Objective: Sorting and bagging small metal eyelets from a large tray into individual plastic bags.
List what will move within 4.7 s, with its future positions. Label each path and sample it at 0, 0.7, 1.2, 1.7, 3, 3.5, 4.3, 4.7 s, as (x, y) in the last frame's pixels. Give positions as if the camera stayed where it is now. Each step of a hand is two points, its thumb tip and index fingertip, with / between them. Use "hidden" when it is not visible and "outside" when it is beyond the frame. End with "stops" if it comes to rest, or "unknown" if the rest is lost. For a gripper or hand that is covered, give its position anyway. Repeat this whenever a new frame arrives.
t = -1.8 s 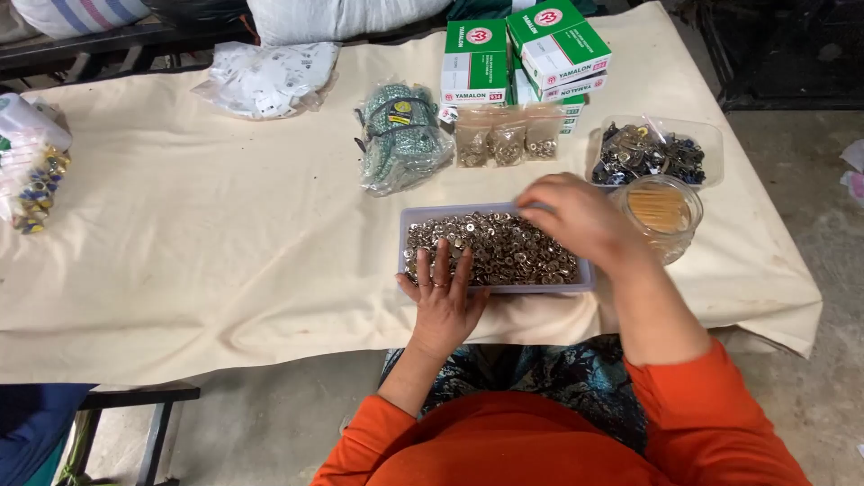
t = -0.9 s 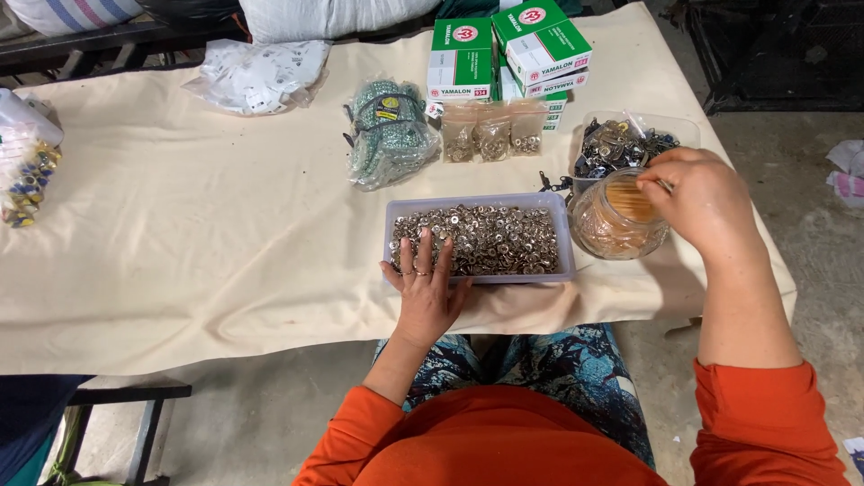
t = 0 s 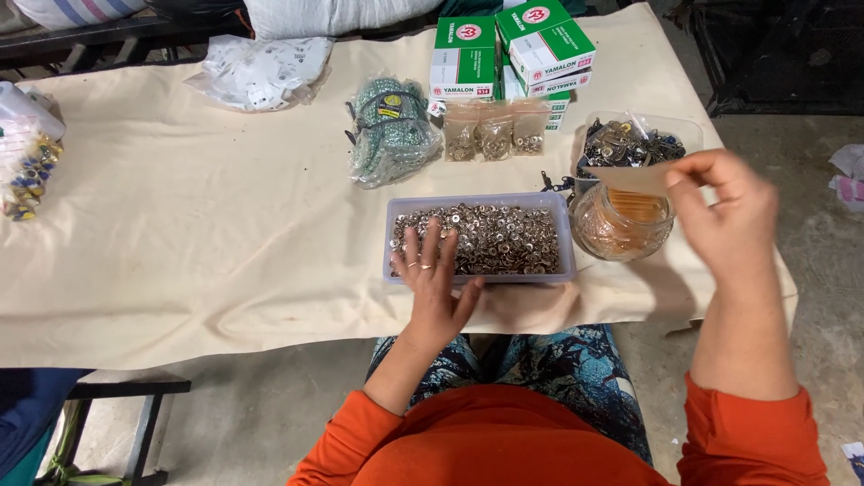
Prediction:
small clear zip bag: (635, 180) (480, 266) (487, 280) (500, 318) (437, 236) (441, 238) (452, 242) (453, 241)
pinch of metal eyelets: hidden hidden hidden hidden hidden (505, 219) (459, 221) (461, 223)
left hand: (480, 275)/(453, 234) (461, 253)/(478, 252) (496, 281)/(500, 267) (500, 335)/(509, 313) (444, 244)/(435, 215) (451, 250)/(440, 218) (464, 255)/(454, 223) (465, 254)/(455, 223)
right hand: (675, 176)/(672, 169) (502, 296)/(501, 296) (503, 285)/(496, 273) (495, 338)/(486, 344) (501, 248)/(492, 242) (504, 220)/(496, 206) (466, 224)/(456, 217) (471, 223)/(460, 218)

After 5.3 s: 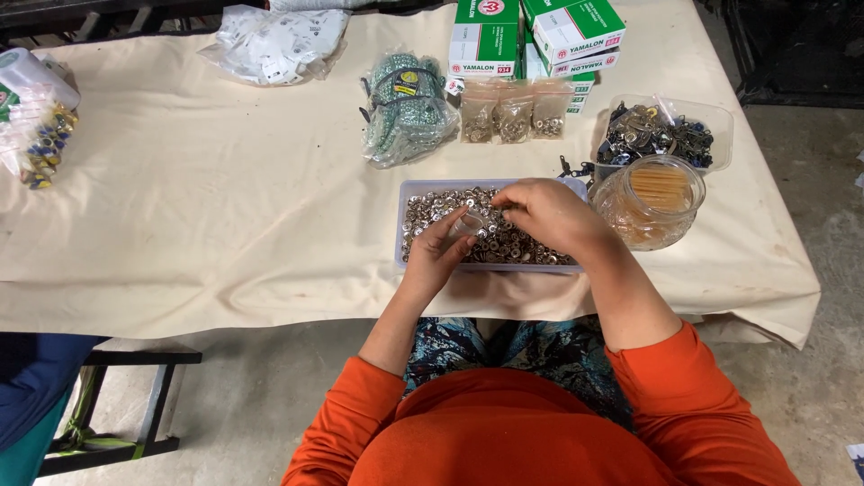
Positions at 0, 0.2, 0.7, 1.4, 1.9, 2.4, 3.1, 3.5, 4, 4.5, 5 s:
pinch of metal eyelets: hidden hidden hidden hidden (505, 207) (482, 203) hidden hidden hidden hidden hidden
pinch of metal eyelets: hidden hidden hidden hidden hidden hidden hidden (507, 206) (483, 206) (471, 210) hidden
right hand: (511, 210)/(496, 204) (512, 236)/(503, 218) (515, 203)/(504, 203) (506, 246)/(496, 225) (511, 209)/(503, 207) (490, 209)/(482, 198) (512, 245)/(508, 224) (514, 210)/(507, 209) (489, 209)/(484, 201) (479, 213)/(470, 204) (492, 200)/(478, 195)

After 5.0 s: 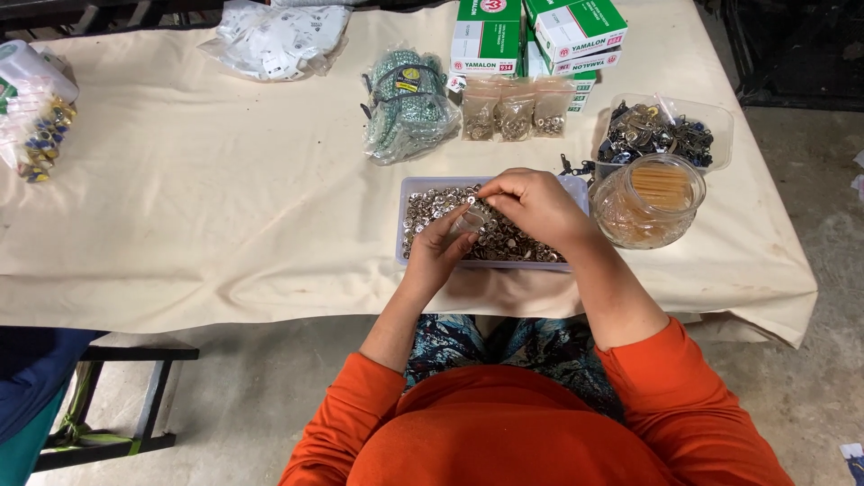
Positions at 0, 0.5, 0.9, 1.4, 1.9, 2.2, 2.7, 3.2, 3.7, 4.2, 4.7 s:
pinch of metal eyelets: hidden hidden (514, 191) (505, 193) (481, 202) hidden hidden hidden hidden hidden hidden
pinch of metal eyelets: hidden hidden hidden hidden hidden hidden (508, 201) (511, 192) (477, 209) stops
right hand: (494, 197)/(480, 192) (507, 210)/(501, 207) (516, 194)/(511, 188) (507, 195)/(504, 189) (489, 197)/(483, 200) (511, 240)/(505, 209) (513, 208)/(505, 201) (516, 198)/(510, 187) (484, 212)/(475, 201) (489, 215)/(477, 207) (483, 211)/(472, 205)

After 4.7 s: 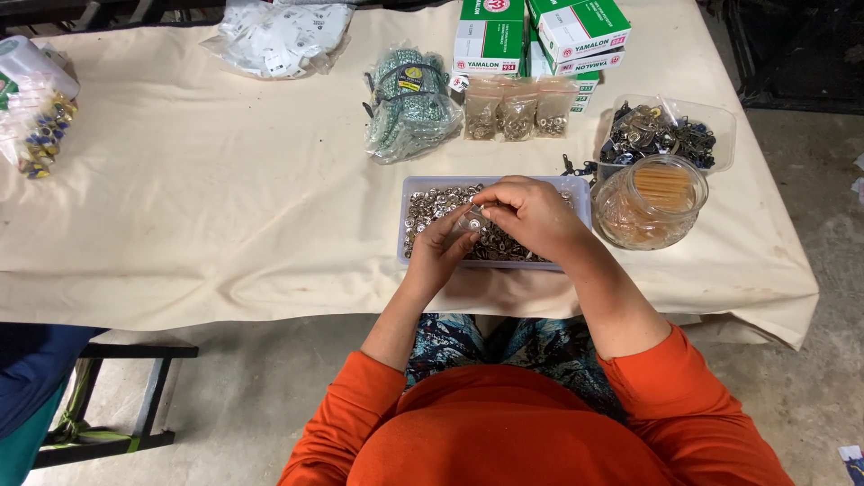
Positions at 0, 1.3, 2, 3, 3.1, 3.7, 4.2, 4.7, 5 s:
pinch of metal eyelets: hidden hidden hidden hidden hidden (512, 201) (489, 201) (480, 204) (478, 205)
right hand: (486, 210)/(475, 204) (494, 208)/(484, 205) (487, 208)/(476, 207) (500, 208)/(491, 200) (510, 237)/(511, 215) (518, 210)/(509, 199) (495, 205)/(483, 197) (486, 207)/(474, 194) (486, 211)/(475, 203)

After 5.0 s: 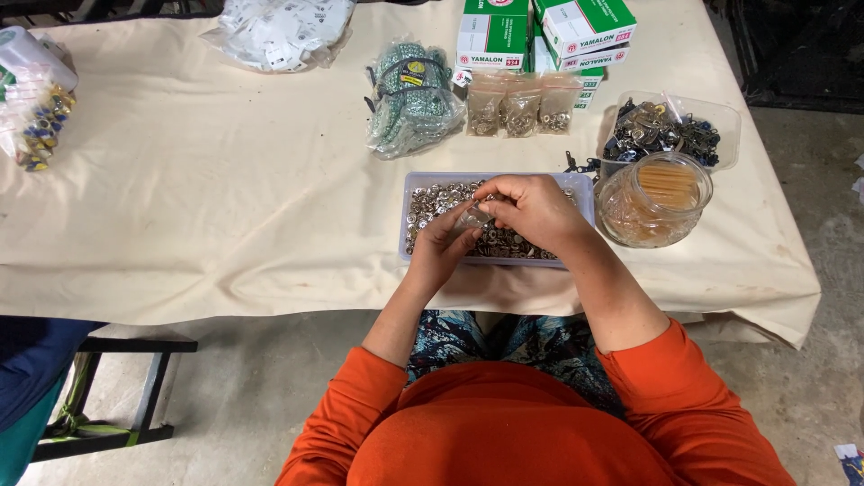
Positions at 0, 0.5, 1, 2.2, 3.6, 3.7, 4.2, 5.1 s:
small clear zip bag: (471, 220) (470, 220) (467, 223) (473, 221) (468, 223) (469, 221) (469, 219) (526, 139)
left hand: (484, 231)/(477, 200) (482, 231)/(476, 202) (485, 232)/(477, 202) (483, 232)/(475, 199) (486, 232)/(478, 199) (484, 232)/(476, 201) (485, 239)/(469, 192) (492, 248)/(485, 205)
right hand: (490, 208)/(479, 200) (487, 204)/(477, 197) (481, 206)/(471, 194) (506, 199)/(497, 198) (483, 206)/(472, 201) (488, 204)/(475, 198) (483, 210)/(476, 209) (554, 129)/(542, 125)

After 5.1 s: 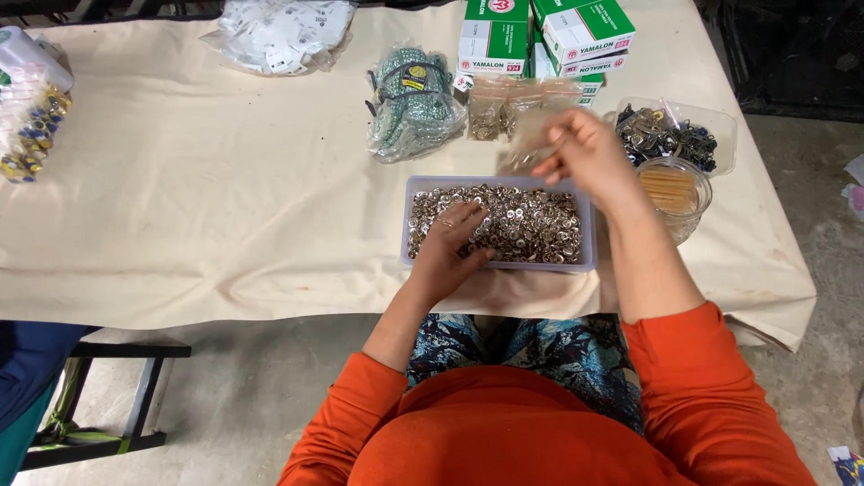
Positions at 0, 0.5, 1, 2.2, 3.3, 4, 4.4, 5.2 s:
small clear zip bag: (529, 143) (556, 118) (556, 118) (562, 113) (568, 125) stops
small clear zip bag: hidden hidden hidden hidden hidden (664, 188) (698, 164) (714, 175)
left hand: (495, 251)/(487, 209) (500, 274)/(497, 222) (503, 271)/(498, 219) (501, 273)/(496, 220) (501, 263)/(498, 219) (500, 260)/(496, 221) (500, 260)/(496, 220) (520, 265)/(522, 223)
right hand: (557, 133)/(545, 130) (573, 114)/(569, 113) (568, 125)/(567, 117) (546, 147)/(545, 129) (682, 168)/(682, 171) (687, 178)/(675, 180) (740, 153)/(741, 148) (761, 139)/(729, 138)

